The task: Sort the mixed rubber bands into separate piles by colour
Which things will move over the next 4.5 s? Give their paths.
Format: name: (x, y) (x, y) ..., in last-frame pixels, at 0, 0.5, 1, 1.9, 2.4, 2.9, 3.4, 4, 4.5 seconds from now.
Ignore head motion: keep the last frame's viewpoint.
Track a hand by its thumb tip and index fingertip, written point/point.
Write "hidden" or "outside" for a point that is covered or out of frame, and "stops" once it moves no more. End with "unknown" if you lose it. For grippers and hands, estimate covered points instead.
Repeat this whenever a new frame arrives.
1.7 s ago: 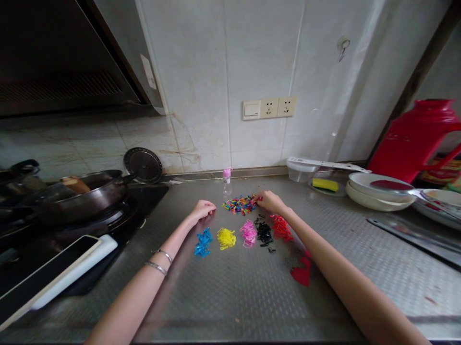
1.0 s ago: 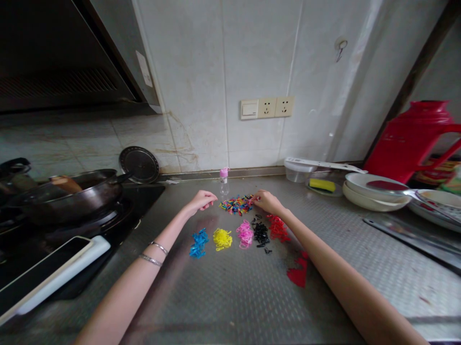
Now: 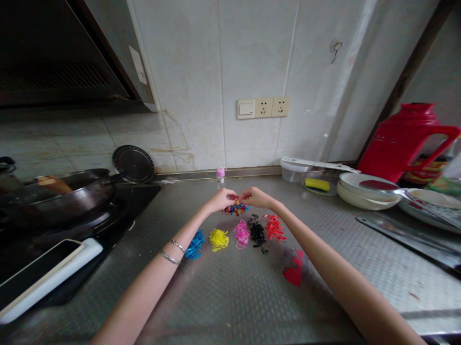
yellow rubber band: (240, 199) (239, 201) (221, 228) hidden hidden hidden hidden hidden hidden
pink rubber band: hidden hidden hidden hidden (234, 198) (242, 222) hidden hidden hidden
left hand: (236, 203)/(240, 200) (231, 200)/(232, 199) (224, 202)/(226, 201) (233, 199)/(235, 197) (231, 200)/(234, 197) (242, 222)/(244, 223) (234, 205)/(234, 209) (218, 200)/(218, 202) (217, 202)/(217, 205)
right hand: (242, 202)/(239, 204) (242, 204)/(239, 206) (225, 231)/(220, 233) (234, 203)/(235, 204) (240, 200)/(241, 203) (250, 198)/(251, 200) (271, 204)/(270, 205) (263, 198)/(262, 198) (254, 199)/(254, 200)

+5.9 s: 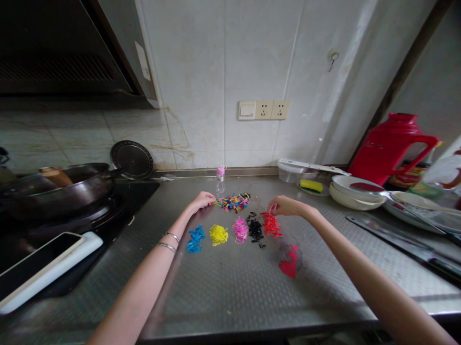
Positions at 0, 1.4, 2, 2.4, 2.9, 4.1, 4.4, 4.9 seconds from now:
yellow rubber band: hidden (216, 201) (215, 203) (216, 202) (218, 224) hidden hidden hidden
yellow rubber band: hidden hidden hidden hidden hidden (247, 199) (250, 197) (212, 219)
left hand: (217, 201)/(216, 202) (217, 201)/(215, 202) (214, 204)/(214, 204) (216, 203)/(216, 204) (218, 223)/(217, 223) (214, 201)/(212, 206) stops
right hand: (274, 213)/(269, 215) (261, 206)/(259, 206) (262, 207)/(258, 208) (262, 208)/(258, 208) (261, 208)/(259, 207) (249, 205)/(247, 204) (252, 201)/(252, 201) (213, 220)/(214, 221)

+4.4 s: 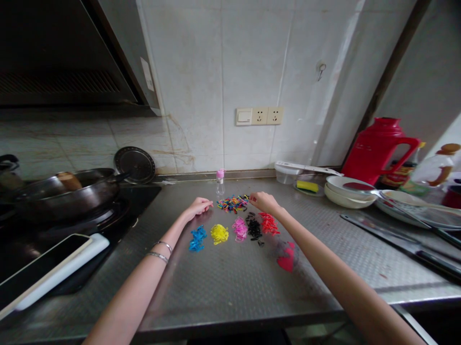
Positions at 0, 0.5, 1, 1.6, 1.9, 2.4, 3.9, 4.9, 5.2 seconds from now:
yellow rubber band: (249, 198) (213, 220) (212, 223) hidden hidden hidden hidden hidden hidden
yellow rubber band: hidden hidden hidden hidden (218, 202) (222, 204) (222, 224) hidden hidden
left hand: (214, 202)/(213, 208) (213, 203)/(212, 208) (213, 202)/(212, 207) (212, 204)/(212, 206) (216, 205)/(218, 203) (222, 205)/(222, 207) (221, 222)/(221, 223) (208, 200)/(208, 205) (207, 199)/(208, 205)
right hand: (251, 202)/(251, 202) (214, 220)/(214, 221) (216, 223)/(213, 223) (253, 206)/(250, 205) (256, 207)/(254, 207) (259, 208)/(257, 207) (258, 209)/(256, 208) (252, 208)/(248, 208) (250, 209)/(246, 209)

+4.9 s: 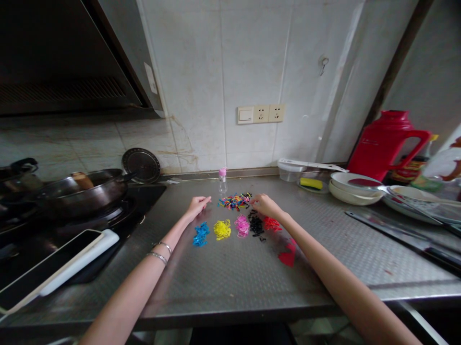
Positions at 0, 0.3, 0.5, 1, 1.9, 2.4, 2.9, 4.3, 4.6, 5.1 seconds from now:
black rubber band: hidden (248, 202) (246, 200) (255, 210) hidden hidden hidden hidden hidden hidden
pink rubber band: hidden hidden hidden hidden hidden (229, 204) (227, 203) (239, 213) hidden hidden
left hand: (210, 198)/(211, 203) (210, 197)/(211, 203) (210, 197)/(211, 203) (210, 197)/(210, 203) (217, 205)/(218, 206) (230, 208)/(228, 209) (227, 203)/(228, 205) (238, 214)/(241, 215) (218, 200)/(219, 204) (208, 197)/(211, 202)
right hand: (254, 205)/(250, 205) (252, 206)/(248, 206) (251, 205)/(249, 206) (260, 210)/(256, 211) (268, 204)/(265, 204) (267, 206)/(264, 206) (267, 206)/(264, 207) (266, 208)/(264, 209) (266, 207)/(263, 208) (259, 201)/(256, 201)

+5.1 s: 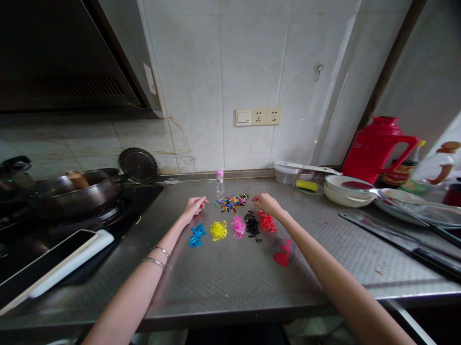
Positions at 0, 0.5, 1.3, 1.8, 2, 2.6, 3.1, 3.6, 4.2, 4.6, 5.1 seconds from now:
blue rubber band: hidden hidden hidden hidden hidden (214, 205) (196, 228) hidden hidden hidden hidden
left hand: (205, 197)/(208, 203) (206, 199)/(208, 205) (207, 200)/(208, 205) (209, 205)/(210, 208) (213, 207)/(213, 209) (213, 206)/(214, 207) (196, 230)/(196, 230) (205, 201)/(203, 206) stops
right hand: (256, 202)/(253, 202) (248, 202)/(247, 202) (243, 215)/(240, 216) (253, 208)/(249, 208) (253, 208)/(249, 208) (258, 211)/(254, 211) (257, 213)/(254, 214) (258, 213)/(255, 213) (253, 204)/(249, 203) (244, 205)/(240, 204) (244, 203)/(243, 204)

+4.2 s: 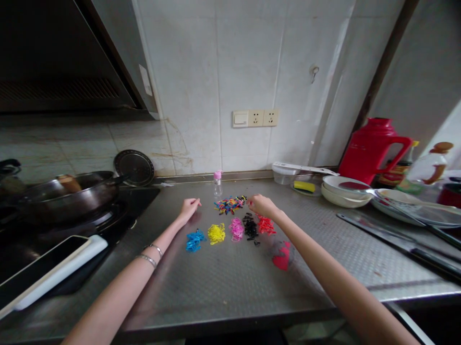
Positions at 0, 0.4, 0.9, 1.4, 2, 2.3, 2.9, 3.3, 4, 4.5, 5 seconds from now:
red rubber band: hidden hidden hidden (238, 204) (244, 202) (260, 209) hidden hidden hidden hidden hidden
yellow rubber band: hidden hidden hidden hidden hidden hidden hidden (215, 207) (215, 218) hidden hidden
left hand: (200, 200)/(200, 207) (201, 202)/(201, 209) (201, 202)/(201, 209) (200, 203)/(201, 210) (200, 203)/(201, 209) (201, 203)/(201, 210) (208, 208)/(208, 207) (215, 208)/(216, 208) (214, 216)/(214, 217) (213, 217)/(213, 218) (201, 200)/(200, 208)
right hand: (251, 207)/(247, 205) (242, 207)/(238, 206) (242, 205)/(241, 206) (240, 207)/(239, 207) (245, 206)/(245, 206) (263, 210)/(261, 210) (272, 208)/(270, 209) stops

